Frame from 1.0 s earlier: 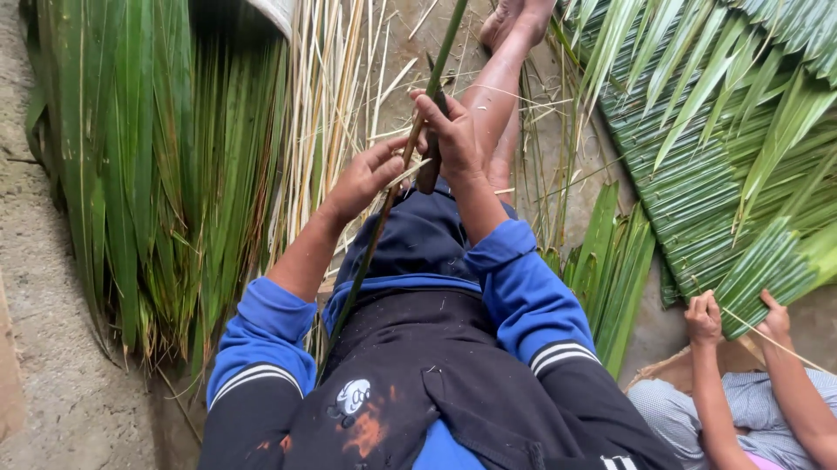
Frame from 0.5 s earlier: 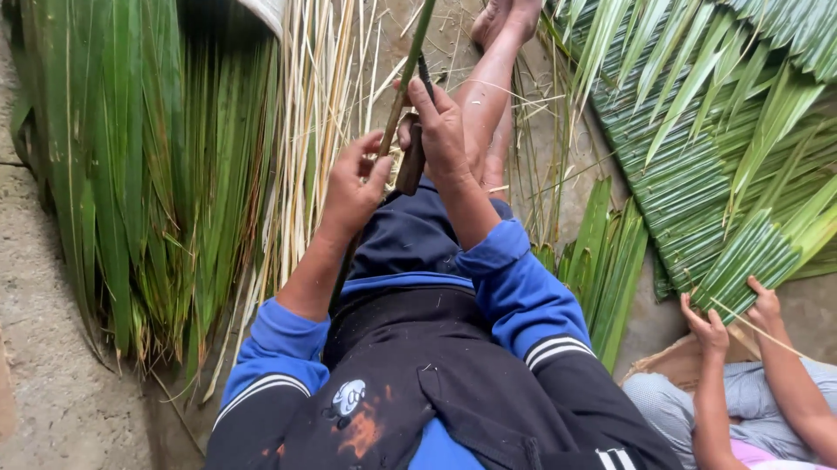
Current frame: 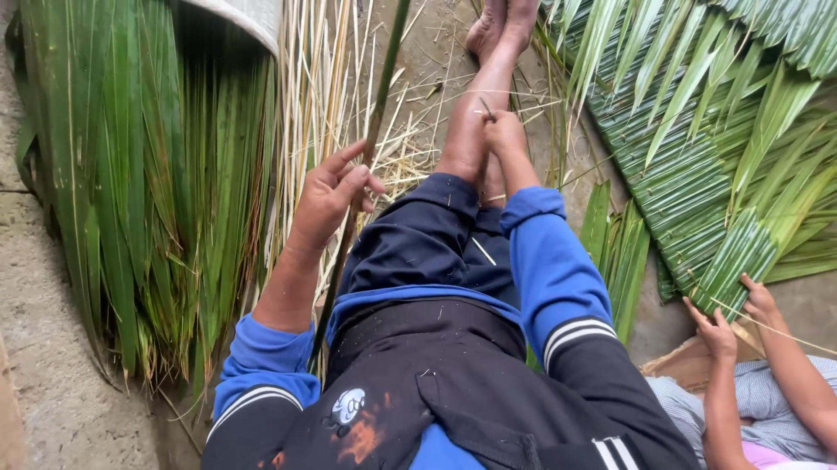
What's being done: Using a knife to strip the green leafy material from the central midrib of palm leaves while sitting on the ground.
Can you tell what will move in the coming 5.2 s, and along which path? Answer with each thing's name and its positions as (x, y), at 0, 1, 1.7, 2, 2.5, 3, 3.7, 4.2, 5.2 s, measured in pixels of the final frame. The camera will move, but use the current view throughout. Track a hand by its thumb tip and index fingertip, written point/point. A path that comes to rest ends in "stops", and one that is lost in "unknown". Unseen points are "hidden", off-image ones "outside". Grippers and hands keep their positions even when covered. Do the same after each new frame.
long green palm stalk: (365, 163) (366, 175) (407, 204) (425, 223) (430, 225) (429, 225) (399, 205) (389, 198) (417, 208)
knife with dark wooden handle: (490, 117) (471, 134) (513, 132) (510, 90) (520, 101) (517, 114) (441, 158) (467, 161) (488, 85)
left hand: (363, 170)/(367, 137) (372, 111)/(392, 86) (423, 159)/(444, 155) (442, 181)/(465, 180) (450, 188)/(471, 186) (450, 191)/(469, 186) (446, 161)/(437, 158) (432, 151)/(425, 151) (436, 168)/(448, 144)
right hand: (489, 121)/(482, 116) (477, 88)/(496, 60) (505, 130)/(495, 151) (474, 100)/(483, 101) (566, 89)/(505, 97) (542, 105)/(511, 87) (447, 187)/(441, 119) (468, 169)/(464, 160) (460, 98)/(463, 95)

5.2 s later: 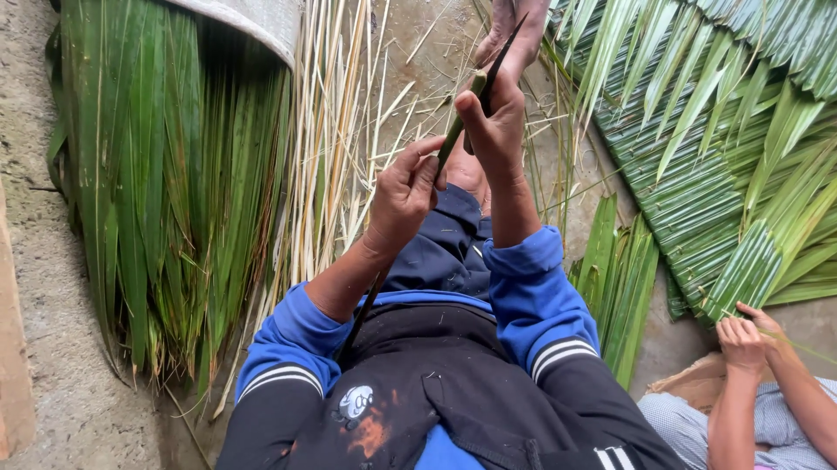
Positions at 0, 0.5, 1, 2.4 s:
left hand: (437, 164)/(449, 141) (442, 169)/(455, 147) (449, 169)/(462, 151) (449, 158)/(461, 142)
right hand: (460, 97)/(464, 95) (466, 93)/(467, 95) (472, 90)/(479, 100) (474, 78)/(481, 88)

